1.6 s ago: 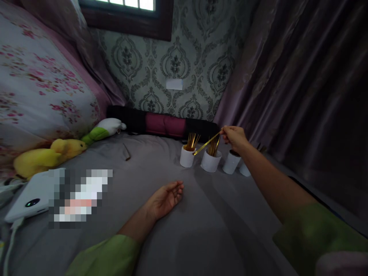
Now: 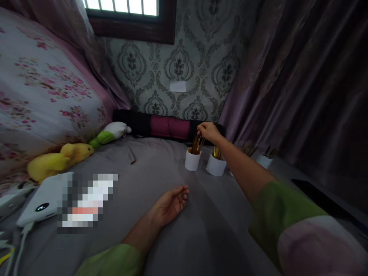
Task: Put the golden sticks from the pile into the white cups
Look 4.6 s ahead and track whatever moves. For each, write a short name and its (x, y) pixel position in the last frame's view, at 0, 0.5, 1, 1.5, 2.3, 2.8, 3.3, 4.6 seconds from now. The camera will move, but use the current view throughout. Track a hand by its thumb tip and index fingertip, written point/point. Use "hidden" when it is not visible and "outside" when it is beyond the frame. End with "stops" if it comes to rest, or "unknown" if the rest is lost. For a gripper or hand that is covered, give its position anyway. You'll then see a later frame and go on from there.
right hand: (199, 127)/(197, 130) (193, 133)/(191, 136) (192, 134)/(190, 137) (192, 134)/(190, 135) (193, 135)/(191, 134) (199, 130)/(199, 132) (212, 135)/(209, 139) (195, 164)/(191, 172)

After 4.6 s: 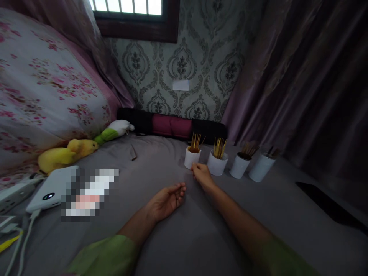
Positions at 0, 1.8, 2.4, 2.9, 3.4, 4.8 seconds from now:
left hand: (181, 186)/(184, 185) (154, 154)/(153, 156) (134, 152)/(135, 153) (136, 156)/(137, 155) unknown
right hand: (194, 162)/(190, 170) (191, 169)/(187, 176) stops

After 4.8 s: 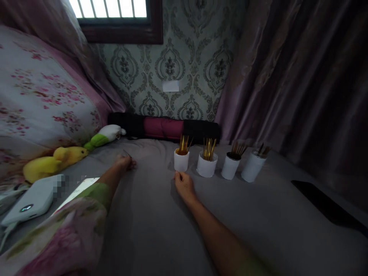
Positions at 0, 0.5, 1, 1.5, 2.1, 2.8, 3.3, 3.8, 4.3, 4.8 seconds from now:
golden stick: (128, 157) (134, 158) (141, 164) (149, 168) (154, 173) (161, 173) (171, 175) stops
left hand: (136, 155)/(136, 157) (139, 158)/(141, 157) (146, 168)/(147, 164) (156, 177)/(157, 172) (161, 187)/(163, 180) (166, 192)/(170, 184) (172, 198)/(177, 190) (173, 201)/(179, 194) (174, 203)/(180, 197) (174, 203)/(179, 197)
right hand: (177, 172)/(174, 179) (177, 172)/(174, 179) (176, 172)/(174, 179) (176, 172)/(174, 179) (176, 172)/(173, 178) (174, 170)/(172, 176) (174, 166)/(172, 173) (173, 166)/(170, 175) (168, 171)/(169, 177) (168, 172)/(167, 176)

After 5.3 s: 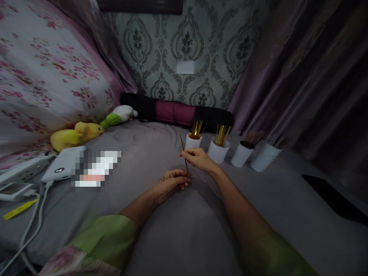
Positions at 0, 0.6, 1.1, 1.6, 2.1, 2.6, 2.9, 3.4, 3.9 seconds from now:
golden stick: (185, 156) (185, 159) (185, 157) (187, 155) (190, 155) (194, 154) (196, 155) (198, 155) (199, 154)
left hand: (188, 181)/(192, 176) (187, 177)/(188, 173) (184, 176)/(186, 170) (181, 174)/(185, 168) (181, 175)/(186, 166) (185, 177)/(188, 169) (186, 179)/(188, 171) (186, 179)/(188, 171) (184, 175)/(186, 170)
right hand: (183, 153)/(179, 157) (184, 152)/(179, 155) (184, 151)/(180, 156) (187, 151)/(185, 157) (190, 150)/(188, 155) (194, 147)/(193, 151) (202, 141)/(199, 144) (211, 136)/(208, 140) (214, 138)/(212, 142)

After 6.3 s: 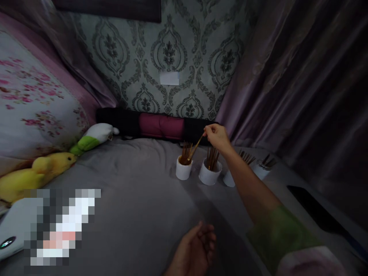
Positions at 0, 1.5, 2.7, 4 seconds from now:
left hand: (203, 222)/(213, 228) (203, 222)/(213, 228) (204, 222)/(213, 228) (230, 247)/(233, 249)

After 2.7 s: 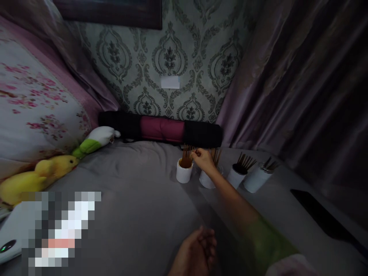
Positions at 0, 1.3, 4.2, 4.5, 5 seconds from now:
tall white cup with dark sticks: (257, 179) (257, 179) (259, 173) (257, 164) (253, 157)
left hand: (204, 226)/(214, 233) (232, 254)/(234, 255) (210, 220)/(211, 218) (217, 209)/(213, 204) (241, 191)/(242, 178)
right hand: (193, 153)/(192, 155) (227, 173)/(223, 176) (268, 161)/(267, 164) (265, 154)/(264, 155) (256, 147)/(254, 149)

